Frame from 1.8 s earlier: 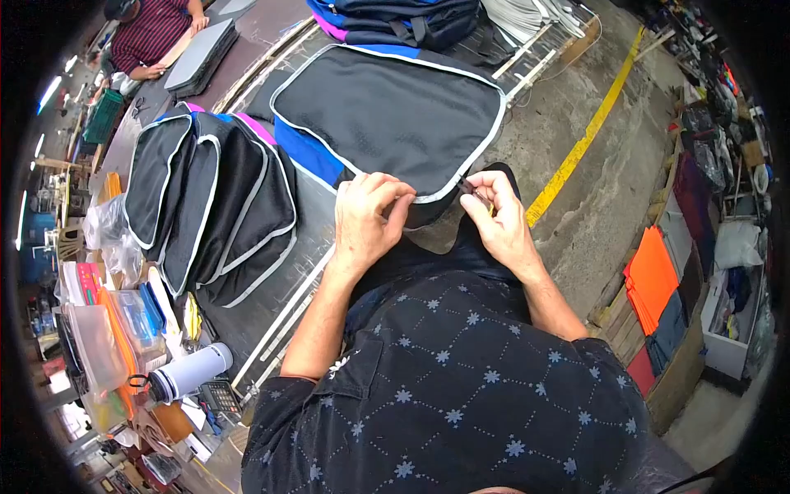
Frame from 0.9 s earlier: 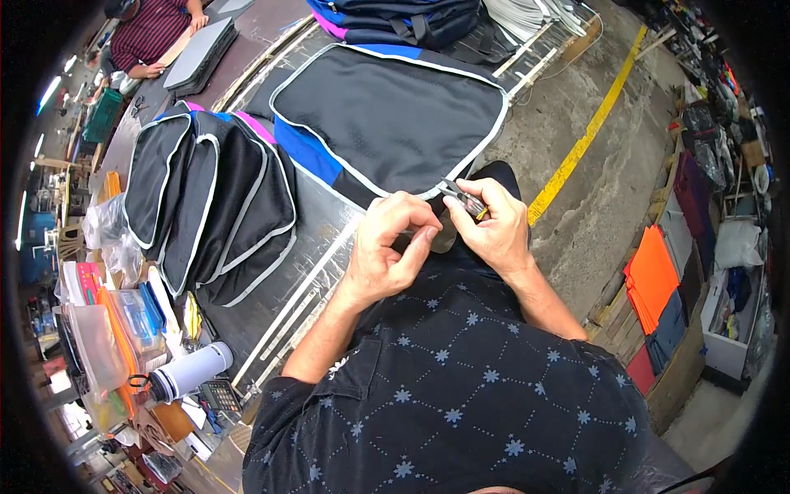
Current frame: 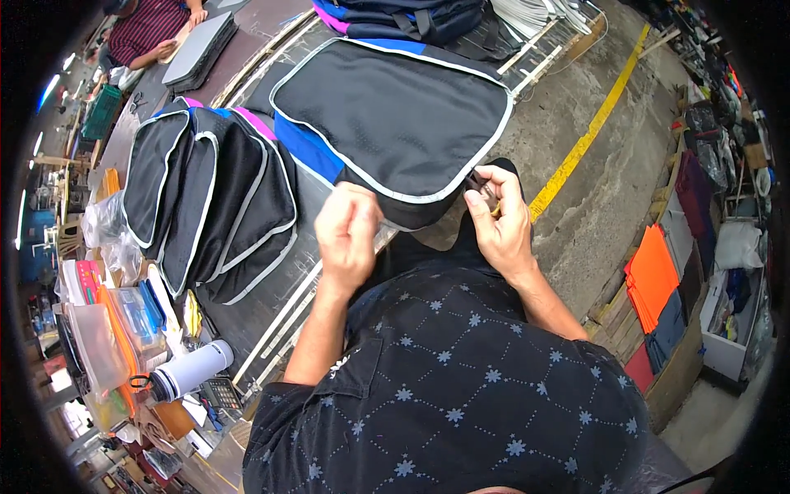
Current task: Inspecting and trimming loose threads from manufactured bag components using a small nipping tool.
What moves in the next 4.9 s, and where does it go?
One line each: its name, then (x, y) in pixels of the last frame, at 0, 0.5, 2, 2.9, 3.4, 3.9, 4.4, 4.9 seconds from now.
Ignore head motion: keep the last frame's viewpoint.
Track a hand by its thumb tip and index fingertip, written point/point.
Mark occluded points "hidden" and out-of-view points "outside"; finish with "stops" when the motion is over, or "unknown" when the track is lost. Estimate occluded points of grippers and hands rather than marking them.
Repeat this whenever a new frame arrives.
small yellow-handled thread nippers: (483, 193) (469, 200) (418, 206) (454, 175) (431, 165) (410, 187) (425, 181) (425, 183)
left hand: (376, 206)/(375, 209) (409, 213)/(404, 187) (387, 194)/(382, 194) (364, 194)/(367, 173) (366, 180)/(365, 175) (353, 182)/(356, 182) (377, 193)/(377, 181) (373, 197)/(370, 183)
right hand: (468, 184)/(479, 179) (441, 202)/(450, 208) (406, 207)/(421, 197) (441, 182)/(448, 184) (412, 166)/(414, 153) (395, 190)/(402, 175) (405, 178)/(407, 170) (404, 183)/(408, 170)

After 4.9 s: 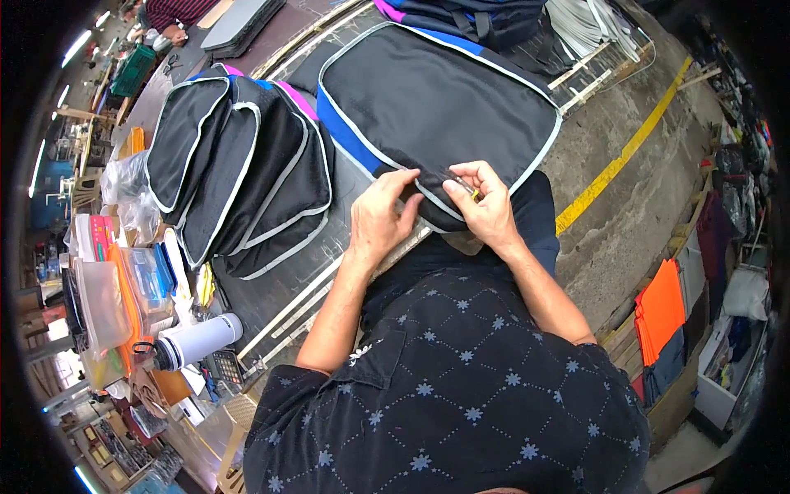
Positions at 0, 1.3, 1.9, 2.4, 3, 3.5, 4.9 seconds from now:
black and blue inside-out bag with gray piping: (437, 116) (434, 117) (435, 117) (434, 118) (435, 121) (433, 120) (431, 136)
small yellow-handled thread nippers: (467, 186) (449, 205) (442, 201) (440, 199) (520, 181) (519, 194) (547, 140)
left hand: (413, 192)/(413, 178) (408, 191)/(412, 184) (407, 193)/(410, 186) (407, 193)/(410, 186) (335, 181)/(338, 202) (432, 190)/(427, 195) (326, 117)/(326, 128)
right hand: (447, 184)/(451, 171) (440, 201)/(446, 194) (431, 198)/(440, 191) (430, 196)/(437, 189) (505, 170)/(514, 155) (489, 192)/(507, 193) (526, 133)/(521, 138)

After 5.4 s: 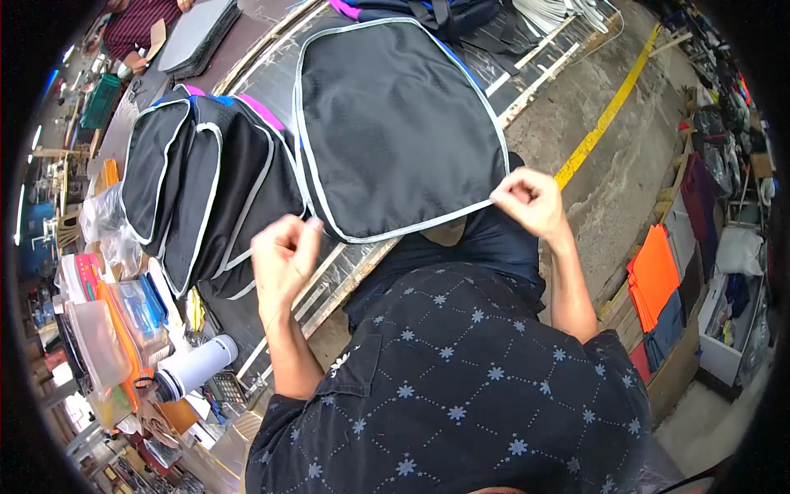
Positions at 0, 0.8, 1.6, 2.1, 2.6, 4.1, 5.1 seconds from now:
black and blue inside-out bag with gray piping: (397, 133) (397, 130) (395, 128) (373, 134) (400, 121) (379, 116) (381, 116)
small yellow-handled thread nippers: (499, 154) (445, 238) hidden hidden hidden hidden (465, 124)
left hand: (313, 227)/(309, 239) (420, 253)/(426, 236) (446, 196)/(448, 199) (278, 179)/(348, 132) (426, 196)/(420, 192) (434, 271)/(416, 269) (325, 144)/(323, 162)
right hand: (493, 195)/(503, 196) (414, 246)/(406, 227) (482, 191)/(483, 187) (599, 288)/(604, 287) (525, 189)/(526, 168) (457, 132)/(475, 147) (461, 124)/(456, 115)

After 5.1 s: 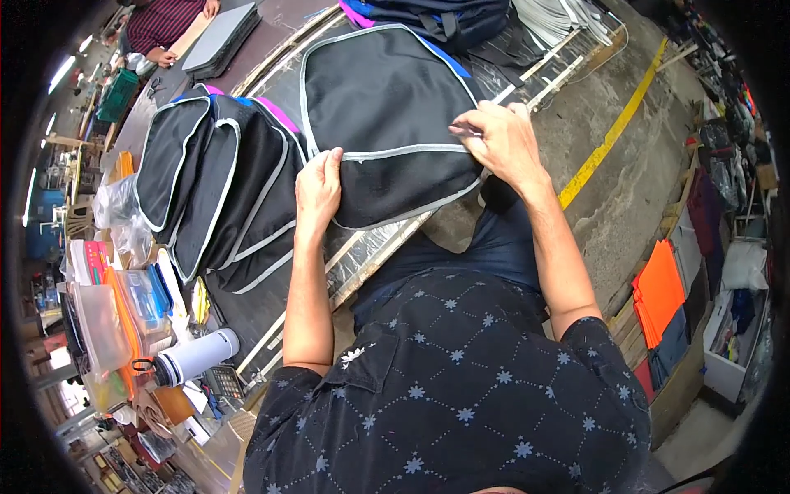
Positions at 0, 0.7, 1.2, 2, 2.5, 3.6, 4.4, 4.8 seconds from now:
small yellow-handled thread nippers: (469, 132) (434, 149) (429, 142) (435, 166) (435, 173) (475, 146) (414, 142) (413, 138)
left hand: (337, 147)/(334, 165) (353, 158)/(350, 157) (419, 172)/(411, 166) unknown
right hand: (466, 131)/(462, 123) (425, 156)/(439, 161) (417, 149)/(430, 156) (445, 176)/(448, 160) (439, 176)/(438, 161) (469, 149)/(478, 140) (413, 158)/(409, 164) (411, 154)/(408, 161)

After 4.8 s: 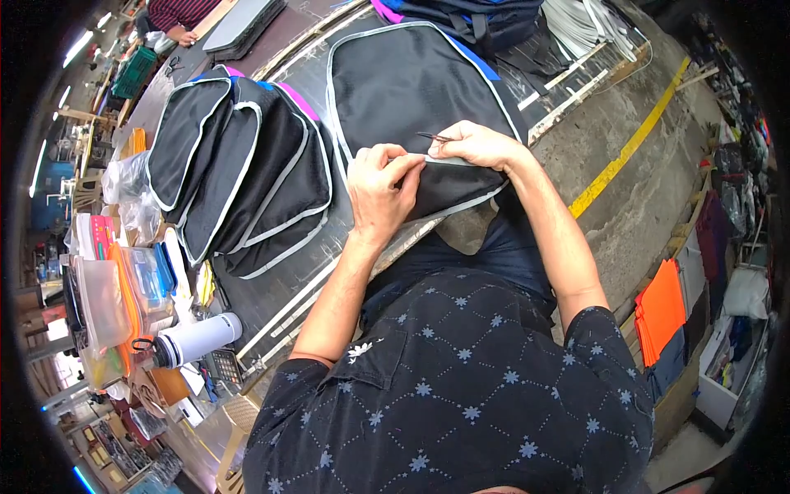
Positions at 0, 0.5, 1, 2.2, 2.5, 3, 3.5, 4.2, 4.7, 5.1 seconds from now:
small yellow-handled thread nippers: (434, 137) (461, 132) (441, 171) (461, 168) (462, 162) (420, 168) (424, 174) (407, 170) stops
left hand: (417, 168)/(415, 153) (426, 190)/(425, 183) (423, 191)/(422, 182) (349, 174)/(367, 186) (361, 167)/(361, 156) (390, 153)/(394, 167) stops
right hand: (432, 152)/(428, 159) (442, 145)/(443, 140) (451, 179)/(454, 167) (458, 169)/(461, 160) (459, 163)/(460, 156) (424, 177)/(430, 158) (419, 181)/(425, 161) (415, 177)/(419, 163) stops

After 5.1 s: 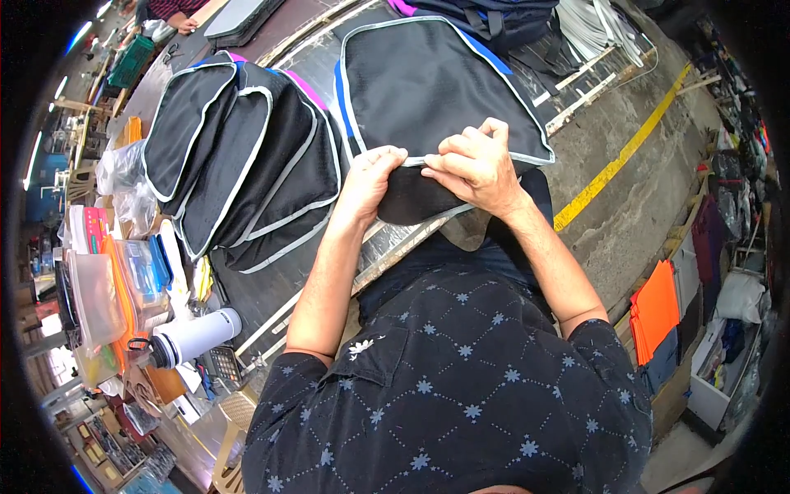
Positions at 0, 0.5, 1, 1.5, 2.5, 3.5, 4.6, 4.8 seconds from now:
black and blue inside-out bag with gray piping: (437, 115) (438, 119) (439, 119) (435, 119) (489, 97) (459, 67) (428, 64) (429, 66)
small yellow-handled thread nippers: (423, 165) (552, 170) (575, 178) (515, 192) (600, 178) (603, 75) (549, 137) (543, 177)
left hand: (402, 150)/(407, 160) (353, 144)/(369, 148) (364, 172)/(369, 155) (373, 153)/(384, 149) (495, 58)/(490, 36) (449, 48)/(489, 28) (423, 94)/(444, 66) (423, 97)/(443, 68)
right hand: (428, 175)/(435, 163) (527, 162)/(547, 146) (561, 162)/(561, 177) (494, 188)/(522, 192) (584, 158)/(587, 153) (582, 56)/(587, 50) (521, 117)/(523, 114) (523, 163)/(523, 163)

